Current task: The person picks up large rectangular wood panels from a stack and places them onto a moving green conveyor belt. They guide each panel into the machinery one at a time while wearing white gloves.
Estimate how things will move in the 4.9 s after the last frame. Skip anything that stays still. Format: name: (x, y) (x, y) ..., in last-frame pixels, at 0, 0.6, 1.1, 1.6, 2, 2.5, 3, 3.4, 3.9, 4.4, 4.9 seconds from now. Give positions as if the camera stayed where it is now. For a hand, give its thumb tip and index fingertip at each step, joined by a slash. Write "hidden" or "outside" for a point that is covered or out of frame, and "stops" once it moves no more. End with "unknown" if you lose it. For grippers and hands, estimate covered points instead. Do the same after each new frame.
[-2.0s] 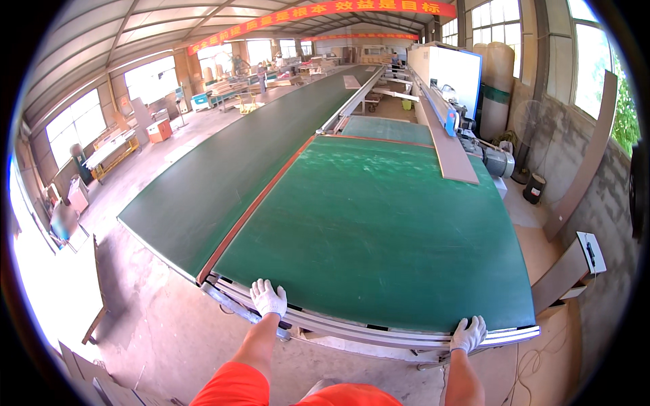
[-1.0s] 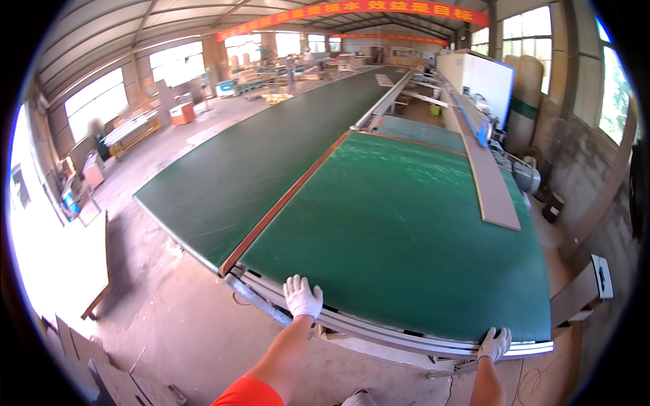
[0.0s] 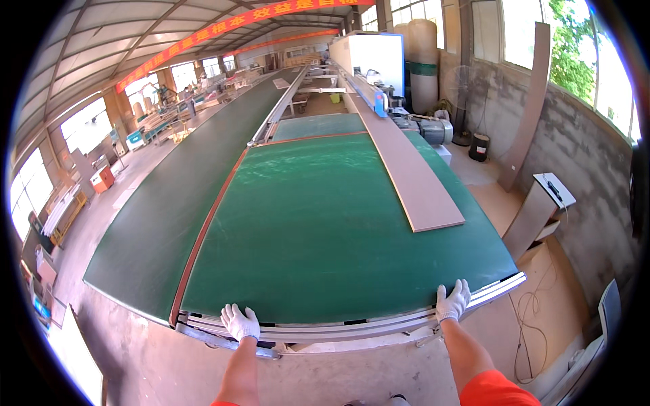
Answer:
long pinkish-brown wood panel: (398, 155) (398, 155) (412, 199) (417, 211) (421, 222) (424, 229) (428, 257) (366, 313) (291, 319) (262, 308) (273, 274)
left hand: (247, 310)/(234, 306) (321, 361)/(299, 347) outside outside (396, 402)/(395, 401) outside outside outside outside outside (132, 294)/(126, 308)
right hand: (442, 289)/(459, 282) (430, 289)/(452, 277) (460, 283)/(476, 269) (478, 294)/(490, 290) (491, 299)/(488, 306) (499, 325)/(494, 332) (489, 370)/(482, 372) outside outside (243, 308)/(249, 281) (202, 274)/(216, 256)

